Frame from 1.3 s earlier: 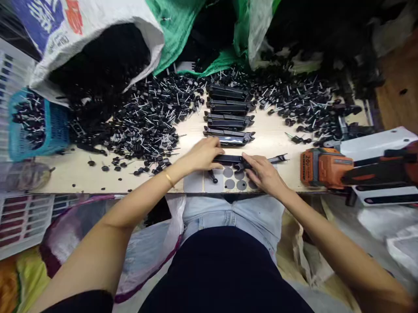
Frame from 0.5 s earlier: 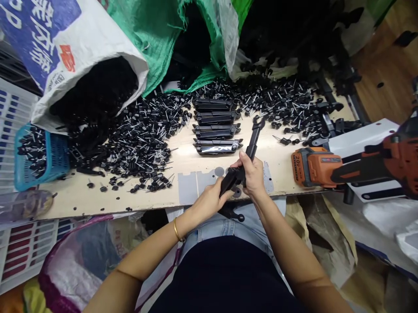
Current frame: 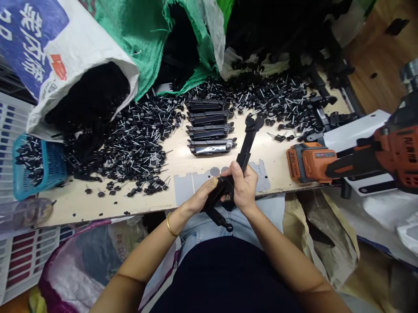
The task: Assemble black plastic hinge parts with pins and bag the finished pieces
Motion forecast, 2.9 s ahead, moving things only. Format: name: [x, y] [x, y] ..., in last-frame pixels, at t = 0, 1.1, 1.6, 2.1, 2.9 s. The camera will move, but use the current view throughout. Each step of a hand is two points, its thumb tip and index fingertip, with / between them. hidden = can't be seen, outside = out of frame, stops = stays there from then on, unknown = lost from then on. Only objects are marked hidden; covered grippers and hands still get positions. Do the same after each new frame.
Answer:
orange cordless drill: [358, 162] [358, 162] [358, 162] [358, 162] [253, 98]
black plastic hinge assembly: [229, 183] [222, 179] [217, 206] [247, 202] [206, 153]
left hand: [219, 178]/[233, 177] [214, 184]/[219, 170] [222, 222]/[228, 211] [255, 206]/[254, 180] [232, 112]/[216, 99]
right hand: [231, 164]/[223, 174] [246, 165]/[252, 160] [230, 222]/[241, 233] [282, 205]/[270, 202] [230, 100]/[239, 103]

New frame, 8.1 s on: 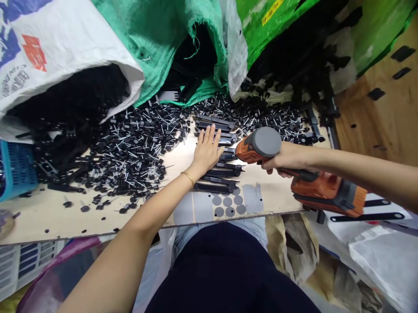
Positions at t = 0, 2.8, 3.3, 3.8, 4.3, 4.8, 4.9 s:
orange cordless drill: [295, 165] [349, 206] stops
black plastic hinge assembly: [214, 188] [211, 186] [216, 184] [221, 179] [208, 181] [209, 187] [208, 188]
left hand: [224, 147]/[221, 129] [235, 199]/[235, 194] [210, 179]/[222, 196] [215, 174]/[230, 189] [201, 175]/[217, 191] [201, 182]/[217, 196] [200, 183]/[217, 196]

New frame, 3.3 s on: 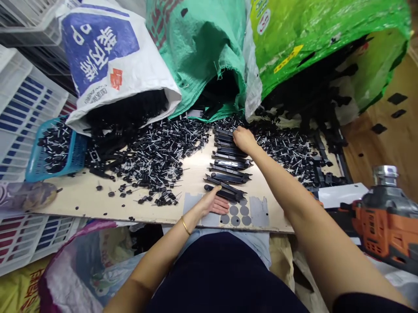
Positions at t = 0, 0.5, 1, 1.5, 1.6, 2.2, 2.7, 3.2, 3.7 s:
black plastic hinge assembly: [223, 193] [229, 188] [217, 189] [217, 196] [216, 197] [211, 194] [210, 190] [211, 189] [201, 189]
bunch of folded black hinges: [230, 157] [230, 157] [230, 157] [230, 157] [230, 157] [230, 157] [230, 157] [224, 158] [223, 165]
left hand: [219, 187]/[228, 204] [224, 182]/[237, 197] [212, 181]/[224, 198] [211, 188]/[224, 202] [210, 188]/[224, 203] [205, 187]/[221, 200] [204, 184]/[219, 197] [205, 182]/[219, 196] [196, 177]/[205, 181]
right hand: [234, 135]/[234, 135] [235, 141]/[235, 141] [228, 190]/[230, 188] [229, 206]/[227, 206] [228, 207]/[225, 207] [232, 204]/[225, 204] [236, 173]/[235, 172] [230, 146]/[232, 139] [228, 151]/[234, 146]

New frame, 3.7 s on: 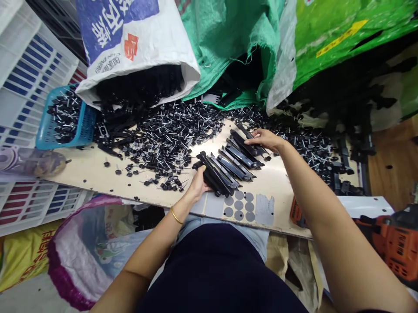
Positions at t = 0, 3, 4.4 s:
bunch of folded black hinges: [237, 158] [126, 230] hidden
left hand: [206, 167]/[215, 172] [118, 244]/[112, 232] unknown
right hand: [243, 144]/[249, 139] [137, 240]/[135, 227] [249, 137]/[254, 123]

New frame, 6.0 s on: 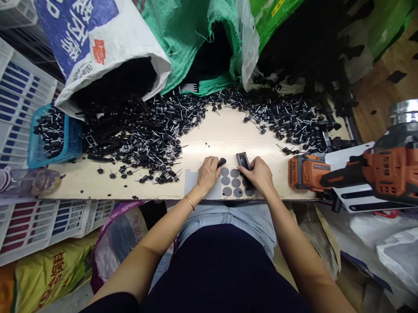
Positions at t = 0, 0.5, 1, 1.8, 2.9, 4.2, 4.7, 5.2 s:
black plastic channel piece: [245, 169] [237, 175] [237, 173] [235, 175] [236, 170] [216, 159] [227, 163] [230, 176]
short black plastic link: [220, 163] [223, 177] [227, 169] [227, 168] [221, 161] [207, 182] [226, 194] [233, 203]
long black forked arm: hidden hidden hidden hidden [288, 83] [261, 156] [244, 135] [248, 144]
left hand: [220, 166]/[220, 165] [222, 181]/[222, 176] [226, 173]/[228, 166] [227, 169]/[227, 163] [222, 162]/[226, 154] [214, 161]/[217, 154] [227, 167]/[227, 161] [232, 184]/[231, 168]
right hand: [240, 167]/[250, 168] [238, 181]/[236, 168] [236, 179]/[233, 165] [236, 180]/[233, 165] [285, 91]/[289, 83] [267, 154]/[264, 150] [237, 149]/[231, 152] [238, 153]/[237, 163]

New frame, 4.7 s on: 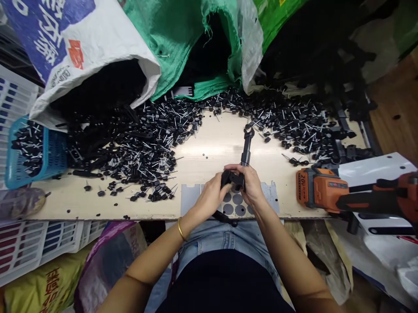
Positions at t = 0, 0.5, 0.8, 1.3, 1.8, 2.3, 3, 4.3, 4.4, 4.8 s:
black plastic channel piece: [227, 180] [231, 195] [234, 200] [239, 199] [230, 172] [223, 171] [223, 174] [228, 177] [230, 175] [240, 185]
short black plastic link: [226, 219] [234, 232] [240, 242] [244, 203] [209, 188] [208, 181] [206, 182] [212, 193] [212, 196] [245, 220]
long black forked arm: [246, 152] [252, 163] [254, 169] [267, 175] [260, 180] [258, 182] [259, 190] [265, 180] [262, 176] [272, 160]
black-headed metal pin: hidden hidden hidden hidden [259, 131] [254, 166] hidden hidden hidden hidden
black-headed metal pin: hidden hidden hidden hidden hidden hidden [201, 161] [206, 178] hidden hidden
left hand: [227, 184]/[227, 176] [233, 204]/[232, 186] [229, 212]/[230, 203] [225, 206]/[230, 200] [232, 177]/[233, 168] [197, 123]/[201, 122] [203, 164]/[200, 158] [213, 180]/[213, 177] [221, 181]/[220, 173] [237, 196]/[236, 190]
right hand: [238, 166]/[232, 169] [240, 171]/[238, 182] [240, 178]/[239, 189] [247, 181]/[245, 191] [255, 135]/[253, 133] [258, 160]/[256, 159] [245, 182]/[238, 172] [248, 183]/[244, 169] [248, 183]/[250, 168] [261, 155]/[253, 170]

